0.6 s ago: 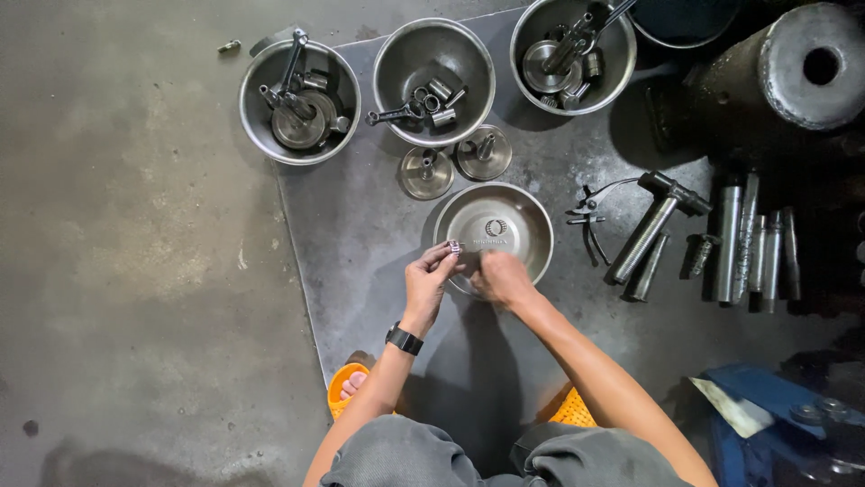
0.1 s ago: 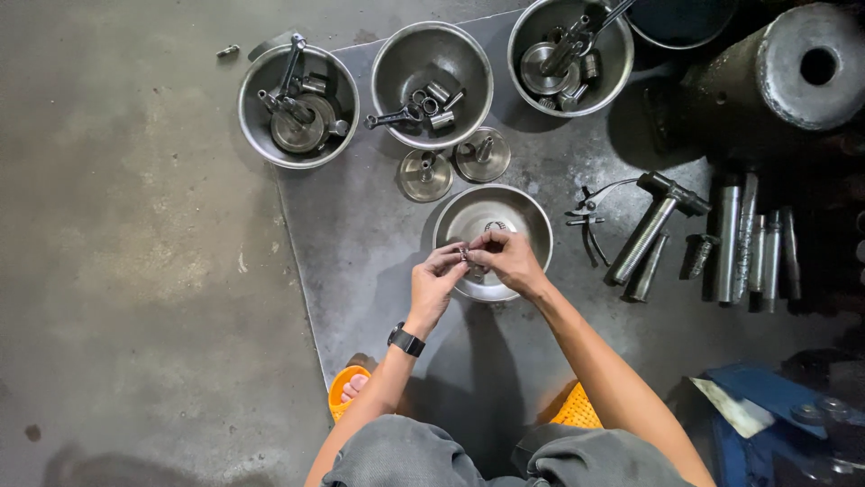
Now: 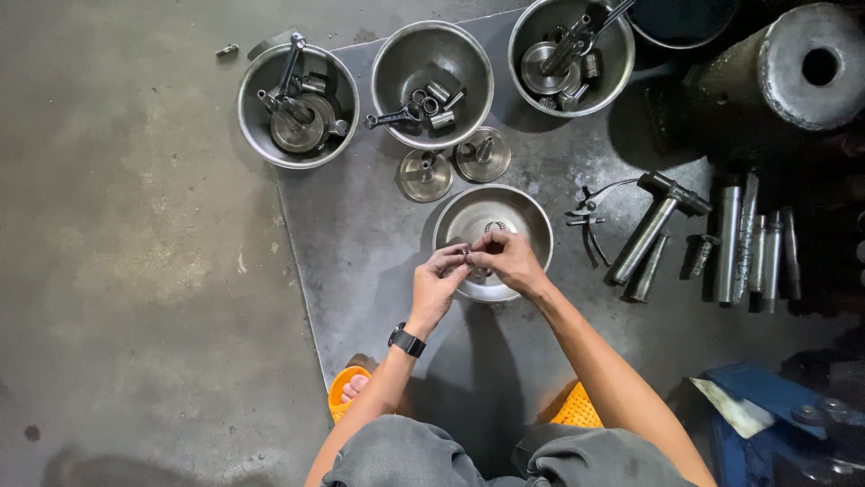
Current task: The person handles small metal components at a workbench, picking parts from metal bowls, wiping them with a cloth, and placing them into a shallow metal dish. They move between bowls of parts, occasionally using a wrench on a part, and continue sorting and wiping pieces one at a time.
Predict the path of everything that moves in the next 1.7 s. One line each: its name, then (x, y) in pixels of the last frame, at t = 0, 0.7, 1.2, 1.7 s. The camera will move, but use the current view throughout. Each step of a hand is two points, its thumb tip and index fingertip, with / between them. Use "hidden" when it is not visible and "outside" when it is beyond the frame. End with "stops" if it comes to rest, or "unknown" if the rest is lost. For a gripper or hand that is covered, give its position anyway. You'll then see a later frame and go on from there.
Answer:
left hand: (465, 266)/(469, 257) (450, 257)/(452, 245) (460, 269)/(465, 257) (453, 262)/(456, 253)
right hand: (472, 255)/(472, 251) (476, 258)/(480, 252) (466, 257)/(467, 253) (475, 282)/(484, 272)

